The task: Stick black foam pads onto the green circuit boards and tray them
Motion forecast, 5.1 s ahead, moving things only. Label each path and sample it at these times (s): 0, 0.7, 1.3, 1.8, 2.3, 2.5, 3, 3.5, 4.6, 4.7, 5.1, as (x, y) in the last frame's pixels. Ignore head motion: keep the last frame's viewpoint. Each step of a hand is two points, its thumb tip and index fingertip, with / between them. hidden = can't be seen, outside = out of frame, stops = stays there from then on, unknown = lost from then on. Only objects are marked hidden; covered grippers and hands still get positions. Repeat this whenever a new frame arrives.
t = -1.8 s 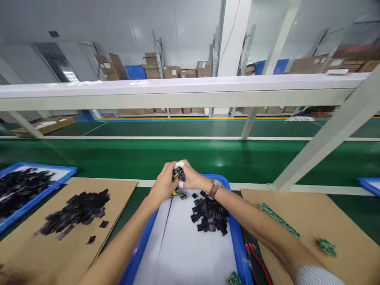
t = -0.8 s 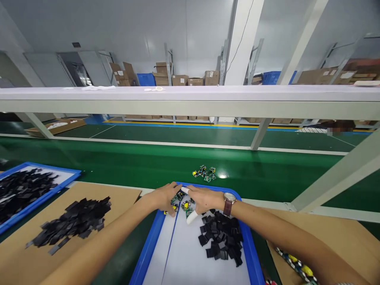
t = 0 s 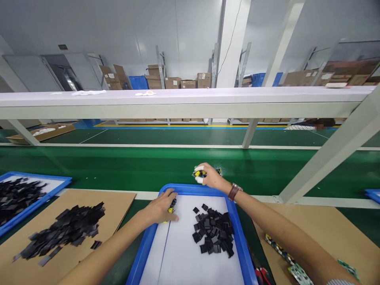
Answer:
bunch of green circuit boards: (200, 173) (231, 171) hidden hidden hidden hidden hidden hidden hidden hidden hidden
small bunch of green circuit boards: (172, 207) (170, 203) (228, 166) (231, 166) hidden hidden hidden hidden hidden hidden hidden
left hand: (175, 220)/(176, 194) (169, 215)/(175, 199) (227, 176)/(229, 162) (234, 166)/(230, 151) outside outside outside outside outside outside outside
right hand: (198, 180)/(195, 171) (244, 182)/(240, 174) outside outside outside outside outside outside outside outside outside

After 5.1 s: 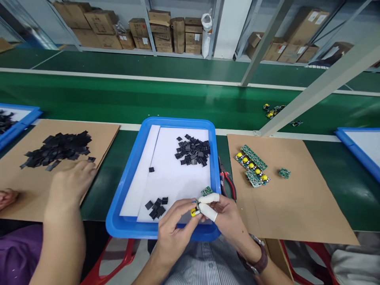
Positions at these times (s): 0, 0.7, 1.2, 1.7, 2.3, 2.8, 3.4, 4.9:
green circuit board with yellow part: (195, 210) (188, 208) (156, 137) stops
green circuit board with yellow part: (206, 211) (206, 211) (206, 211) (206, 211) (206, 211) (208, 198) (193, 203) (193, 207)
black square foam pad: (198, 206) (188, 205) hidden hidden hidden hidden hidden hidden
black square foam pad: (151, 169) (151, 169) (151, 169) (149, 172) (189, 197) hidden hidden (200, 203)
left hand: (196, 217)/(197, 205) (192, 216)/(190, 201) (157, 142)/(159, 135) (148, 173)/(153, 163) (186, 201)/(181, 187) (204, 212)/(205, 206) (190, 212)/(192, 198) (190, 216)/(190, 205)
right hand: (198, 217)/(199, 202) (199, 222)/(193, 205) (212, 213)/(212, 197) (216, 207)/(212, 197) (195, 197)/(193, 191) (219, 193)/(215, 189) (212, 194)/(207, 186) (205, 210)/(204, 200)

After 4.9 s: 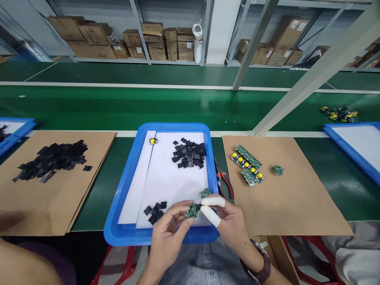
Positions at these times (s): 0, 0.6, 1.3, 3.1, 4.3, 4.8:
green circuit board with yellow part: (192, 211) (193, 213) (194, 213) (186, 202) (145, 147) (145, 147)
green circuit board with yellow part: hidden hidden hidden hidden (203, 211) (166, 209)
right hand: (204, 213)/(203, 203) (202, 215)/(199, 207) (202, 214)/(200, 211) (191, 223)/(187, 206) (198, 173)/(190, 173) (183, 171)/(181, 171)

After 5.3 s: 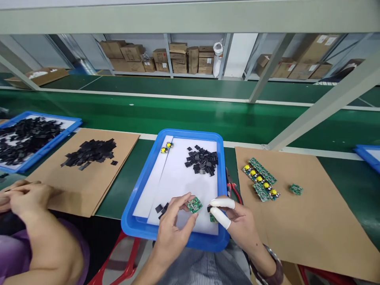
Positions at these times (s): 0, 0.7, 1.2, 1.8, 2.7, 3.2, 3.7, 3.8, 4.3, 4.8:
green circuit board with yellow part: (194, 205) (199, 213) (199, 215) (200, 217) (199, 218) (199, 218) (195, 215) (196, 216) (187, 194) (176, 172)
black square foam pad: (209, 208) (205, 210) (205, 212) (204, 214) (203, 214) (202, 215) (198, 211) (199, 211) hidden hidden
left hand: (192, 215)/(190, 195) (202, 225)/(201, 205) (199, 223)/(197, 209) (200, 224)/(202, 210) (198, 224)/(204, 213) (199, 225)/(202, 211) (196, 222)/(197, 208) (195, 222)/(197, 208) (185, 198)/(188, 184) unknown
right hand: (214, 212)/(212, 205) (208, 216)/(208, 208) (208, 217)/(207, 211) (209, 220)/(208, 217) (208, 219)/(208, 219) (203, 224)/(203, 214) (204, 228)/(198, 214) (203, 227)/(197, 217) (207, 227)/(204, 212) (233, 228)/(230, 218)

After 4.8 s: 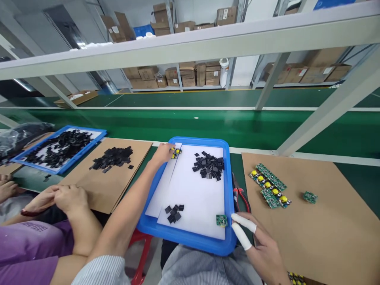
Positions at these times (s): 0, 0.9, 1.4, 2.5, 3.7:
green circuit board with yellow part: (185, 175) (175, 150) stops
green circuit board with yellow part: (221, 220) (196, 241) (175, 216) (205, 212) (206, 216)
black square foam pad: hidden hidden (190, 202) (208, 210) (207, 214)
right hand: (239, 229)/(234, 219) (198, 206)/(199, 206) (197, 205)/(190, 202) (213, 215)/(210, 212) (212, 216)/(209, 214)

